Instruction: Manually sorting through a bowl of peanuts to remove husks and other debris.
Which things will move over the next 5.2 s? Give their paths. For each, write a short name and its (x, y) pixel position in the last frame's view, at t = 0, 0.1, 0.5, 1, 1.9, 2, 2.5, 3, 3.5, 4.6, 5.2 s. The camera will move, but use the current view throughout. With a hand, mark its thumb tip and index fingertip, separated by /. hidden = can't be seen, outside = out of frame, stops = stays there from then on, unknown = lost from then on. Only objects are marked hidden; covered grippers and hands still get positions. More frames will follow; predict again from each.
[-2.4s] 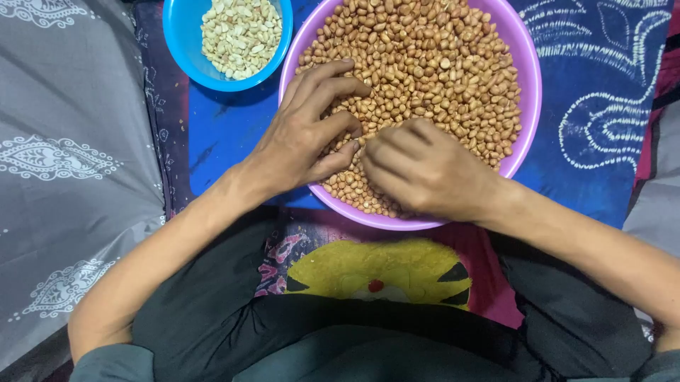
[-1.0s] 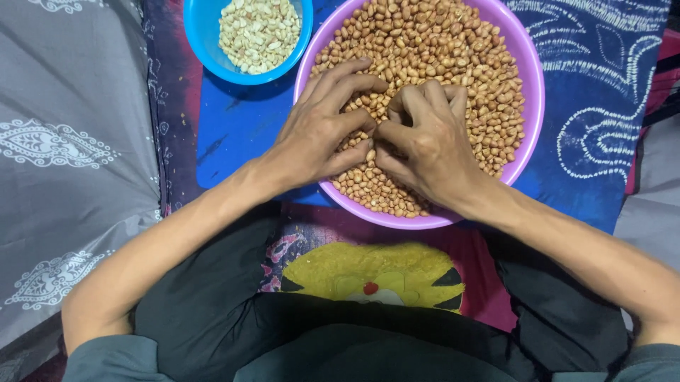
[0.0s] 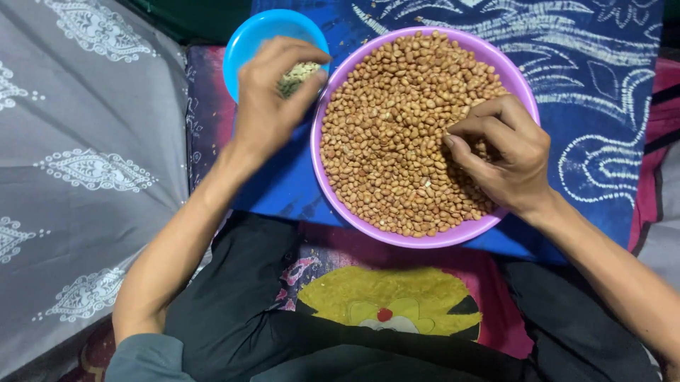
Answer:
pale split peanut piece: (446, 133) (447, 139) (447, 153) hidden hidden hidden hidden hidden hidden hidden hidden
left hand: (323, 77)/(325, 61) (367, 106)/(372, 91) (437, 161)/(448, 149) (402, 130)/(403, 124) (397, 148)/(408, 132) (399, 149)/(408, 134) (404, 150)/(400, 140) (406, 147)/(407, 141) (394, 138)/(394, 131) (377, 132)/(384, 99) (389, 128)/(376, 71)
right hand: (449, 137)/(455, 132) (450, 139)/(455, 136) (451, 149)/(454, 148) (444, 152)/(452, 148) (426, 178)/(427, 166) (428, 176)/(428, 163) (424, 174)/(434, 172) (429, 169)/(433, 172) (449, 145)/(445, 143) (458, 71)/(455, 58) (432, 91)/(421, 104)

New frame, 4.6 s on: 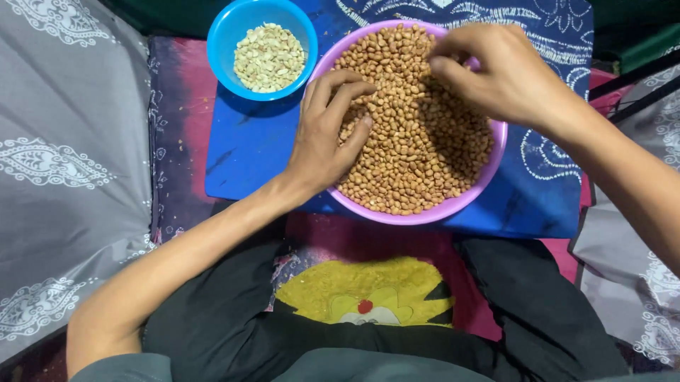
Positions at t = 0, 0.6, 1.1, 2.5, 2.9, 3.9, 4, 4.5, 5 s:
pale split peanut piece: hidden hidden hidden hidden (373, 92) (241, 31) hidden hidden hidden
left hand: (366, 123)/(373, 91) (376, 119)/(362, 67) (374, 115)/(371, 75) (372, 126)/(370, 97) (371, 127)/(370, 101) (364, 125)/(350, 120) (366, 121)/(353, 109) (373, 107)/(370, 95) (373, 101)/(372, 95)
right hand: (439, 65)/(433, 56) (411, 87)/(401, 100) (433, 73)/(413, 77) (382, 106)/(381, 99) (380, 102)/(386, 99) (259, 49)/(262, 48) (285, 38)/(287, 39) (391, 89)/(384, 80) (393, 96)/(383, 84)

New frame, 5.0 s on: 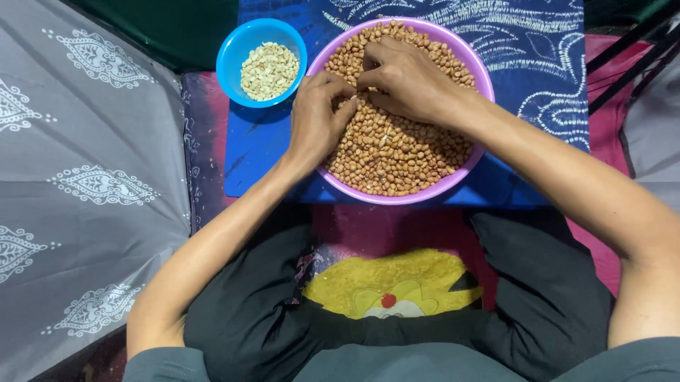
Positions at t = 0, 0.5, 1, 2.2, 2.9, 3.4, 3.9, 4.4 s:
left hand: (353, 103)/(353, 98) (350, 100)/(351, 97) (350, 99)/(349, 95) (266, 66)/(270, 51) (381, 145)/(384, 133) (388, 146)/(384, 138) (362, 116)/(361, 96) (370, 128)/(368, 126)
right hand: (374, 98)/(363, 88) (368, 97)/(363, 89) (388, 92)/(391, 89) (401, 121)/(379, 110) (392, 123)/(389, 117) (412, 110)/(406, 98) (409, 114)/(408, 103) (406, 115)/(406, 106)

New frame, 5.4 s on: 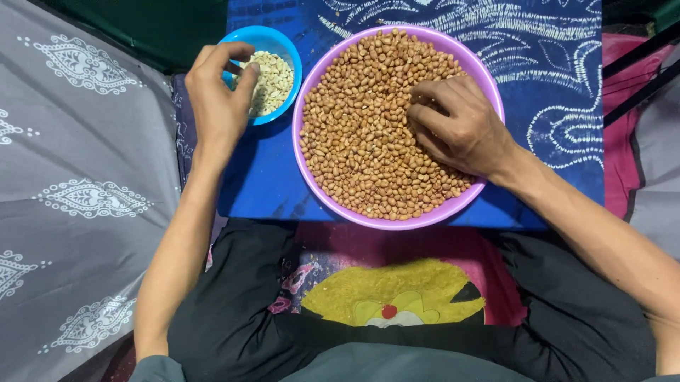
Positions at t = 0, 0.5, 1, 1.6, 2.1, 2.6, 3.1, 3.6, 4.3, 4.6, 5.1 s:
left hand: (254, 69)/(251, 53) (383, 184)/(357, 97) (383, 159)/(379, 86) (372, 148)/(372, 83) (388, 143)/(389, 108) (391, 151)/(389, 136) (389, 124)/(387, 109) (371, 100)/(369, 101) (245, 58)/(249, 49) (350, 90)/(356, 89) (411, 108)/(411, 115)
right hand: (411, 122)/(412, 113) (471, 86)/(462, 69) (423, 88)/(404, 97) (424, 122)/(396, 87) (410, 115)/(385, 102) (405, 119)/(391, 109) (424, 105)/(395, 106) (410, 109)/(396, 124) (420, 106)/(398, 100) (464, 94)/(453, 114) (405, 109)/(397, 85)

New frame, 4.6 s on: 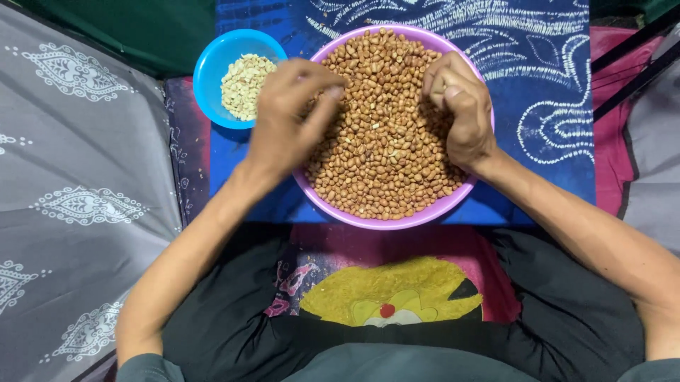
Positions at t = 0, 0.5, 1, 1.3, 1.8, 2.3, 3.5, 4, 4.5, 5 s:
handful of brown peanuts: hidden hidden hidden hidden (370, 101) (366, 106) (367, 118) (369, 116) hidden hidden
left hand: (338, 90)/(344, 89) (398, 106)/(399, 113) (329, 76)/(330, 78) (256, 79)/(245, 87) (359, 128)/(339, 71) (363, 129)/(362, 84) (363, 128)/(364, 116) (363, 127)/(363, 126) (359, 137)/(357, 134) (350, 123)/(348, 122)
right hand: (450, 91)/(441, 111) (392, 107)/(383, 84) (388, 119)/(372, 99) (387, 120)/(374, 112) (409, 87)/(399, 83) (399, 94)/(378, 84) (391, 120)/(388, 113) (392, 126)/(392, 127) (401, 129)/(408, 129) (413, 122)/(417, 125)

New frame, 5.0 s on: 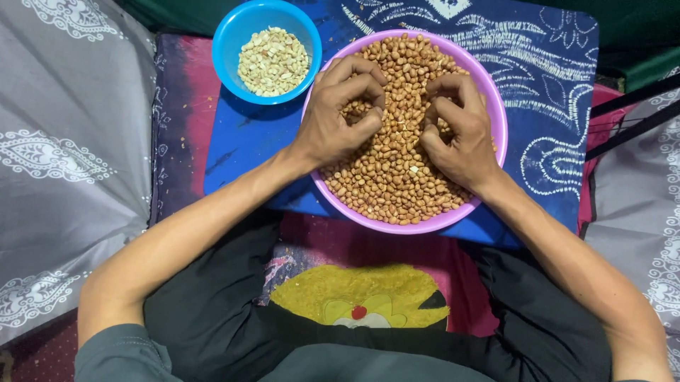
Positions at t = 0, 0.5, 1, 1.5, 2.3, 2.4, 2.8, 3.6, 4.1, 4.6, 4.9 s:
left hand: (378, 116)/(376, 115) (238, 39)/(238, 30) (261, 46)/(267, 40) (353, 146)/(361, 137) (353, 140)/(363, 126) (352, 138)/(363, 125) (331, 101)/(340, 96) (351, 132)/(350, 123) (259, 60)/(261, 39) (374, 165)/(383, 143) (372, 162)/(380, 140)
right hand: (430, 128)/(435, 131) (381, 80)/(388, 81) (314, 57)/(316, 58) (431, 157)/(425, 146) (409, 173)/(407, 161) (406, 172)/(409, 166) (406, 177)/(410, 166) (422, 144)/(417, 135) (431, 137)/(423, 128) (298, 53)/(289, 52) (307, 40)/(294, 37)

